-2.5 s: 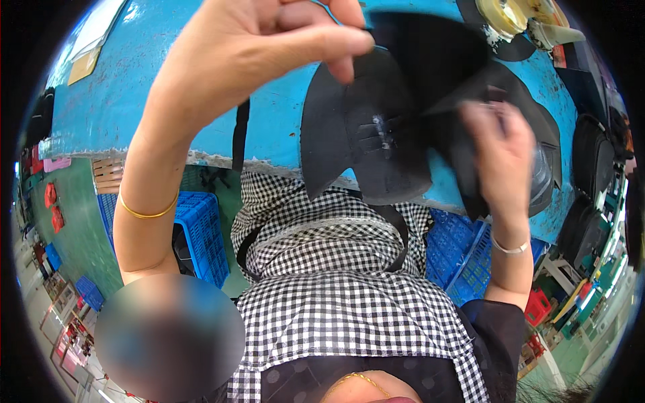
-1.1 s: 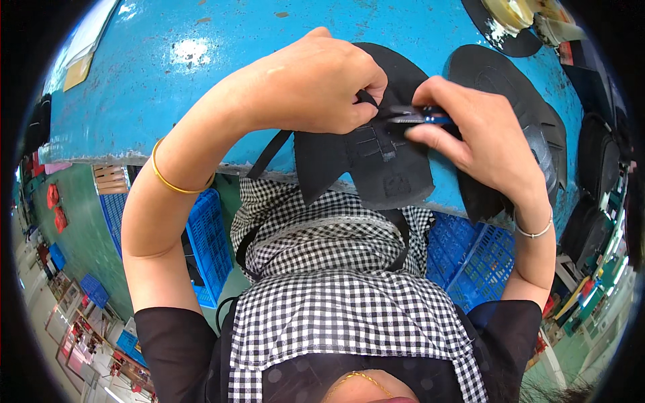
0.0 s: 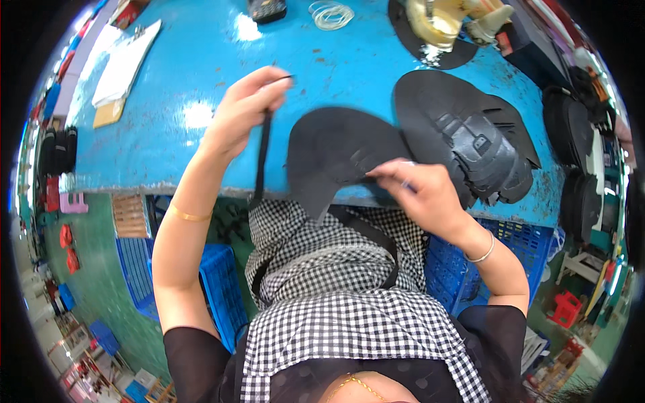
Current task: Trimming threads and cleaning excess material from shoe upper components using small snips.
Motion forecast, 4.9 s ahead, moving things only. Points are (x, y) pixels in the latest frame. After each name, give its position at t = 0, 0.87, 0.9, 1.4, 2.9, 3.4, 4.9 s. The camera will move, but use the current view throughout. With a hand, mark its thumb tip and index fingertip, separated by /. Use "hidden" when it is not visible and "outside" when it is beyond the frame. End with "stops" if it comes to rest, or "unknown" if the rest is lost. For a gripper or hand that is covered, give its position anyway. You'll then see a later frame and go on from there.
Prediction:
blue-handled thread snips: (399, 182) (550, 165) (552, 164) (515, 143) (464, 135) stops
stack of black shoe uppers: (466, 136) (479, 153) (475, 154) (439, 160) (316, 152) (340, 100) (359, 135)
left hand: (286, 81)/(290, 85) (440, 134)/(457, 101) (432, 115)/(441, 77) (393, 155)/(387, 99) (279, 192)/(288, 134) (294, 186)/(271, 118) (328, 184)/(294, 129)
right hand: (385, 184)/(378, 165) (535, 166)/(530, 148) (545, 155)/(541, 143) (507, 141)/(505, 156) (455, 171)/(466, 136) (391, 159)/(418, 98) (370, 225)/(384, 177)

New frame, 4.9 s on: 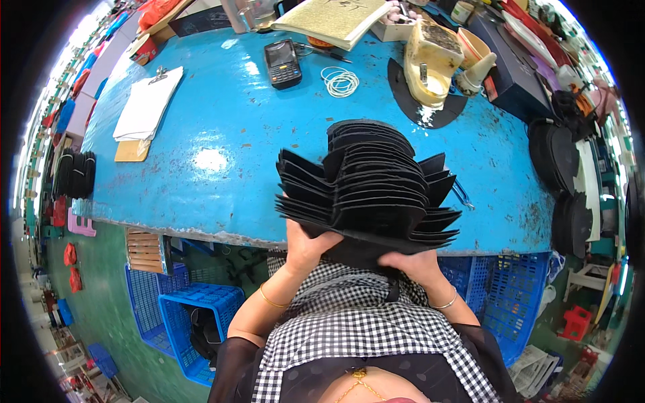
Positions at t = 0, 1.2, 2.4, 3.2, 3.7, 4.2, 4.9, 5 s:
stack of black shoe uppers: (368, 191) (364, 192) (370, 173) (370, 173) (370, 173) (358, 172) (382, 229) (381, 243)
white rubber band: hidden hidden (304, 62) (368, 144) (338, 150) (332, 151) (405, 177) (400, 193)
left hand: (342, 232)/(312, 184) (333, 220)/(294, 160) (305, 55)/(303, 54) (331, 131)/(352, 126) (372, 130)/(347, 63) (350, 151)/(329, 136) (351, 249)/(364, 195) (347, 274)/(361, 221)
right hand: (378, 265)/(388, 225) (414, 212)/(421, 176) (431, 195)/(431, 189) (378, 182)/(377, 177) (340, 202)/(334, 197) (336, 192)/(335, 184) (483, 181)/(466, 166) (470, 182)/(458, 170)

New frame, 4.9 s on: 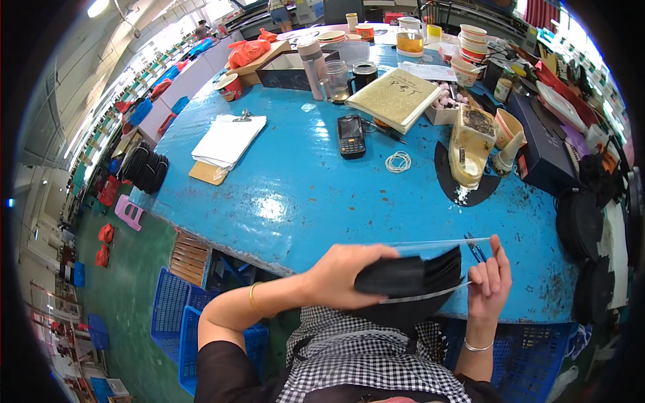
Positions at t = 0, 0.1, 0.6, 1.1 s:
stack of black shoe uppers: (408, 282) (406, 294) (352, 329) (321, 322)
white rubber band: (433, 244) (429, 258) (355, 360) (325, 335)
left hand: (381, 297)/(398, 254) (373, 316)/(392, 272) (329, 358)/(330, 310) (319, 351)/(309, 310)
right hand: (502, 251)/(487, 237) (493, 254)/(482, 243) (399, 347)/(397, 287) (341, 322)/(338, 283)

